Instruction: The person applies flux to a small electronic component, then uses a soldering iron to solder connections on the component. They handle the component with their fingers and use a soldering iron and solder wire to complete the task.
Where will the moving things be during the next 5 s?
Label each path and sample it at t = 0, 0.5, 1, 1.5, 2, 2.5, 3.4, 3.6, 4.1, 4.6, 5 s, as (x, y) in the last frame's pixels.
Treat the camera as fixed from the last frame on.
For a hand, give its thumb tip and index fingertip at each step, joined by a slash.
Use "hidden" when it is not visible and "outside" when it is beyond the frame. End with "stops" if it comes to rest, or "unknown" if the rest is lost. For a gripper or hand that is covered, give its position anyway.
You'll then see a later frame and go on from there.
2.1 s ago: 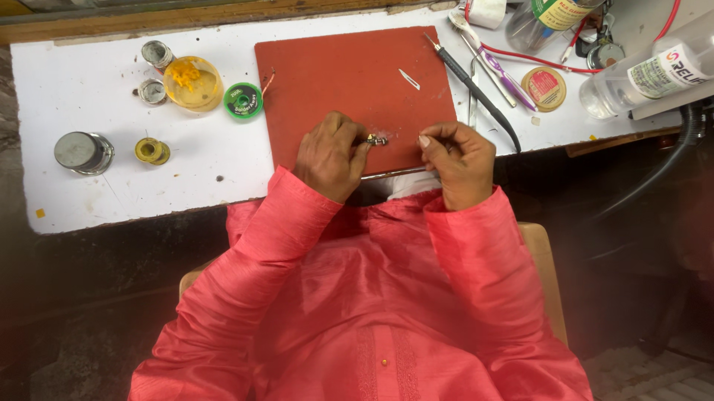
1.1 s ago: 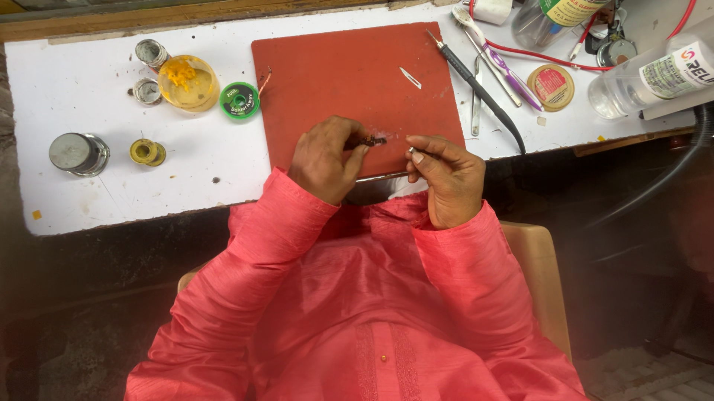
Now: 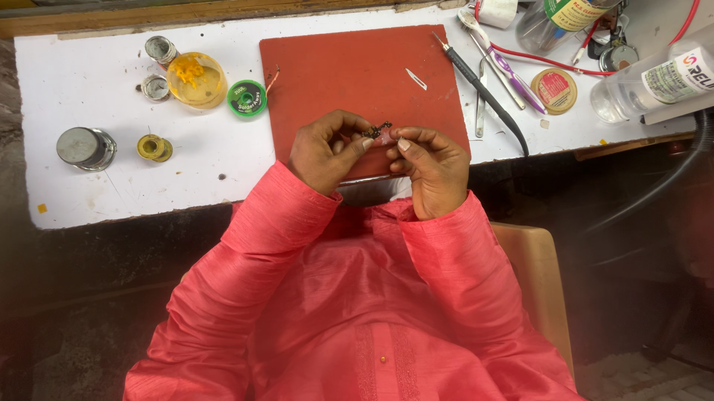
small circuit board: (378, 130) (378, 128) (376, 128) (377, 130) (378, 131) (378, 132) (377, 150) (376, 153) (375, 152) (385, 140) (380, 131)
tiny metal connector: (398, 138) (386, 134) (383, 130) (382, 130) (383, 131) hidden hidden hidden hidden hidden hidden
left hand: (366, 143)/(365, 130) (366, 143)/(362, 133) (366, 144)/(362, 134) (364, 142)/(363, 132) (365, 142)/(365, 131) (366, 143)/(366, 133) (359, 142)/(371, 137) (359, 143)/(371, 140) (360, 141)/(371, 138) (358, 134)/(367, 118) (358, 136)/(366, 116)
right hand: (404, 143)/(405, 135) (396, 134)/(403, 121) (390, 130)/(403, 112) (388, 134)/(410, 103) (388, 135)/(420, 86) (389, 136)/(418, 86) (408, 162)/(408, 151) (401, 169)/(403, 155) (384, 167)/(392, 143) (393, 153)/(414, 124) (382, 145)/(404, 112)

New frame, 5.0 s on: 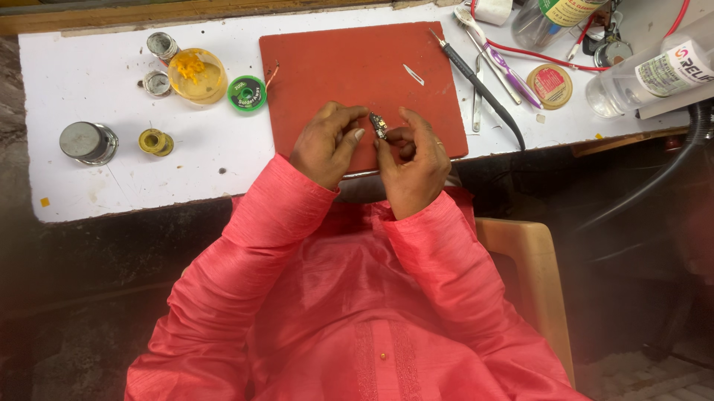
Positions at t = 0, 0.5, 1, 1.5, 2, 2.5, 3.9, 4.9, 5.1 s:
scalpel blade: (414, 75) (414, 75) (414, 75) (414, 75) (409, 72) (409, 79) (304, 112) (357, 113) (355, 111)
round yellow flux tub: (197, 76) (197, 76) (197, 76) (197, 76) (197, 76) (197, 76) (191, 62) (328, 116) (328, 116)
green solder wick spool: (247, 94) (247, 94) (247, 94) (247, 94) (247, 94) (248, 92) (237, 56) stops
left hand: (357, 133)/(364, 112) (358, 136)/(355, 112) (228, 136)/(180, 132) (219, 147)/(157, 127) (252, 90)/(161, 48) (248, 85)/(149, 42) (240, 82)/(146, 40) (330, 148)/(327, 89) (329, 148)/(327, 90)
right hand: (381, 141)/(402, 109) (392, 144)/(417, 115) (411, 153)/(423, 150) (443, 125)/(449, 116) (409, 72)/(419, 70) (413, 83)/(422, 83) (311, 114)/(310, 110) (370, 116)/(369, 112) (369, 115)/(367, 110)

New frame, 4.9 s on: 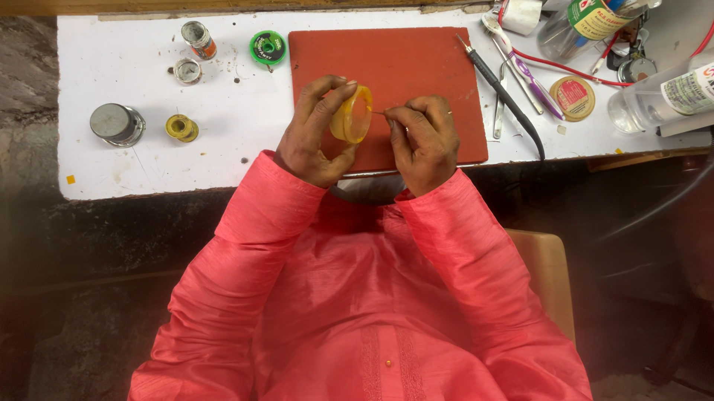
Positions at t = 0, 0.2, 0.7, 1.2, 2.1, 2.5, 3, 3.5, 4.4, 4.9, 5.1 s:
scalpel blade: (380, 113) (379, 110) (390, 118) (430, 138) (412, 136) (410, 136) (411, 135) (418, 139) (420, 138) (426, 136) (433, 137)
round yellow flux tub: (351, 114) (352, 114) (349, 108) (255, 89) stops
left hand: (349, 146)/(353, 87) (348, 146)/(353, 87) (352, 136)/(338, 80) (282, 107)/(227, 75) (363, 157)/(390, 137) (370, 158)/(392, 136) (362, 155)/(389, 135) (370, 156)/(395, 136) (370, 153)/(399, 133) (371, 144)/(404, 124) (375, 139)/(406, 124)
right hand: (391, 117)/(391, 113) (390, 116)/(389, 110) (405, 124)/(405, 118) (439, 144)/(443, 138) (423, 140)/(421, 134) (420, 140)/(415, 135) (424, 140)/(420, 134) (429, 142)/(428, 136) (427, 148)/(430, 138) (434, 146)/(437, 137) (440, 147)/(443, 138)

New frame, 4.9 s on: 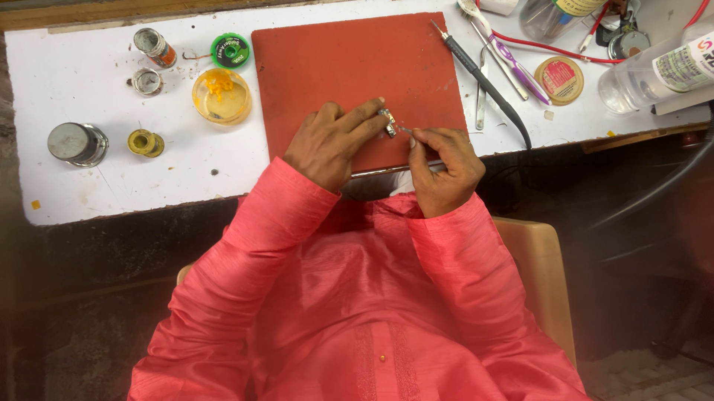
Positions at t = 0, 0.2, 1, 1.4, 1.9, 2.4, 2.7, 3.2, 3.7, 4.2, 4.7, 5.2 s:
scalpel blade: (406, 130) (413, 131) (398, 142) (398, 142) (401, 143) (400, 142) (401, 144) (400, 144) (402, 145) (402, 143) (410, 136) (400, 126)
left hand: (351, 141)/(384, 118) (355, 135)/(387, 118) (354, 149)/(382, 132) (354, 151)/(383, 134) (359, 152)/(381, 135) (362, 154)/(381, 136) (362, 155)/(381, 137) (375, 162)/(384, 137) (374, 162)/(385, 136) (376, 164)/(384, 136) (355, 153)/(384, 132) (354, 151)/(381, 135)
right hand: (417, 139)/(419, 130) (423, 140)/(425, 131) (407, 149)/(407, 140) (407, 149)/(406, 142) (411, 149)/(410, 143) (410, 146)/(409, 140) (413, 147)/(413, 142) (410, 151)/(409, 145) (413, 150)/(413, 144) (414, 148)/(412, 142) (421, 142)/(422, 134) (412, 123)/(411, 119)

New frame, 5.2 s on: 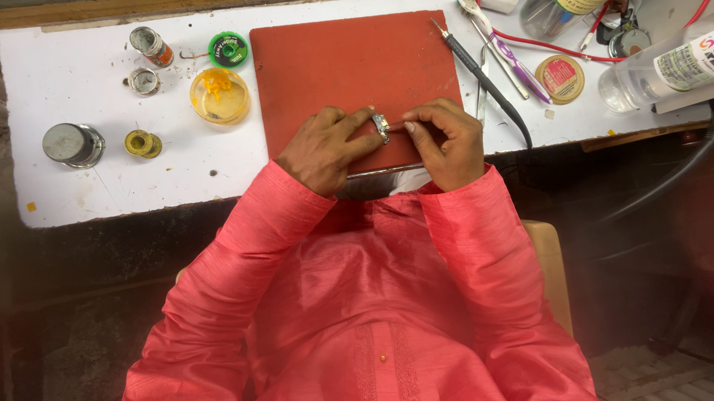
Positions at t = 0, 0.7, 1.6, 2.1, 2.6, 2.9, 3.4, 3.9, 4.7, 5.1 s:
scalpel blade: (398, 125) (393, 127) (395, 128) (409, 116) (386, 28) (384, 38) stops
left hand: (352, 151)/(379, 134) (351, 159)/(377, 137) (352, 156)/(381, 133) (354, 156)/(381, 132) (352, 144)/(386, 125) (352, 142)/(387, 120) (314, 173)/(340, 148) (294, 231)/(307, 216) (220, 236)/(197, 224) (227, 267)/(204, 258)
right hand: (410, 122)/(409, 118) (403, 128)/(400, 122) (410, 126)/(401, 122) (418, 113)/(417, 108) (386, 13)/(388, 8) (415, 47)/(416, 39) (541, 193)/(545, 185) (529, 208)/(535, 202) (515, 290)/(525, 285) (516, 275)/(531, 268)

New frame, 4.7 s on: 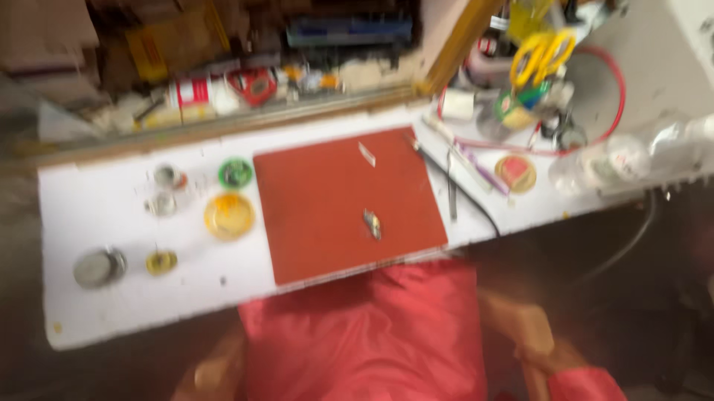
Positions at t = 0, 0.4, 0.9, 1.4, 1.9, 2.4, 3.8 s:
small circuit board: (371, 224) (371, 224) (371, 224) (371, 224) (371, 224) (372, 215) (388, 256)
left hand: (224, 320)/(203, 312) (232, 352)/(209, 345) unknown
right hand: (509, 346)/(519, 338) (508, 332)/(522, 322) (491, 325)/(503, 315) (492, 329)/(501, 318) (420, 276)/(430, 267) (370, 217)/(379, 211) (387, 249)/(395, 250)

